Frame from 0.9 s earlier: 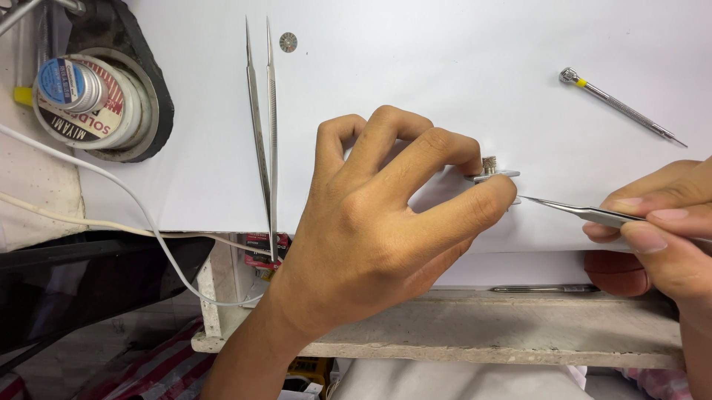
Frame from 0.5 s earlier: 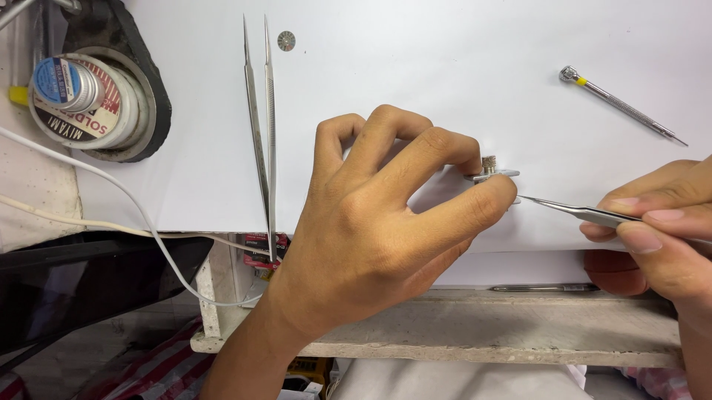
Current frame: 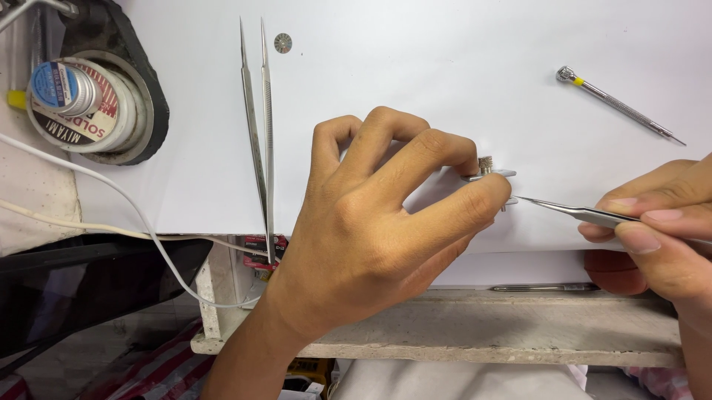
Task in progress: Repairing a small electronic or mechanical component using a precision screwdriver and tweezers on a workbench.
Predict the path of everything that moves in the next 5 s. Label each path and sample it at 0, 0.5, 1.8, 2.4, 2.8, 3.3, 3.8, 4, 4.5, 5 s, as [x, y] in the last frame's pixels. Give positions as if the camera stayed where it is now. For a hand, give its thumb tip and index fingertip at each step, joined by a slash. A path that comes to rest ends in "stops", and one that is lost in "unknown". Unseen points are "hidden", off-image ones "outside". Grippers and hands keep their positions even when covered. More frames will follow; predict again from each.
fine-tipped steel tweezers: [607, 219] [598, 218] [602, 215] [594, 210] [602, 211] [605, 211] [600, 214] stops
left hand: [465, 171]/[490, 196] [476, 174]/[489, 195] [479, 175]/[487, 191] [484, 194]/[476, 165] [481, 171]/[489, 183] [458, 167]/[495, 192] [454, 169]/[490, 194] [453, 167]/[491, 195] [444, 168]/[494, 194] [438, 164]/[493, 193]
right hand: [638, 234]/[648, 210] [614, 231]/[631, 218] [632, 232]/[644, 212] [616, 225]/[636, 212] [638, 227]/[651, 208] [636, 228]/[651, 208] [630, 233]/[648, 215] stops

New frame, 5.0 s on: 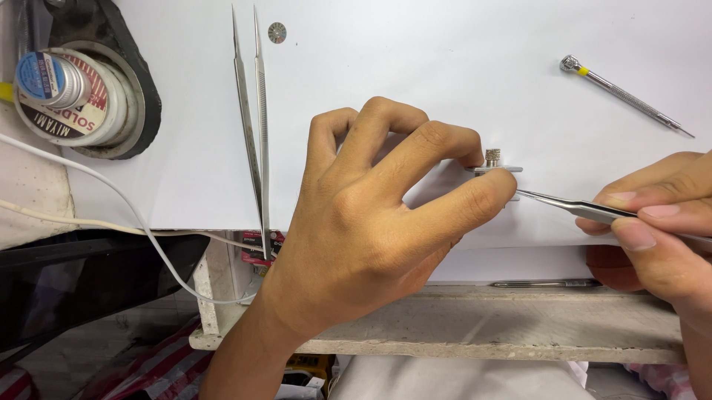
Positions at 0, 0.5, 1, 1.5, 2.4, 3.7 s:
left hand: [436, 159]/[493, 189] [433, 160]/[498, 190] [477, 160]/[494, 179] [479, 183]/[477, 156] [481, 183]/[479, 158] [482, 178]/[481, 165]
right hand: [636, 231]/[652, 210] [631, 236]/[649, 210] [652, 230]/[664, 208] [636, 235]/[660, 219] [617, 234]/[639, 215] [642, 229]/[674, 211]

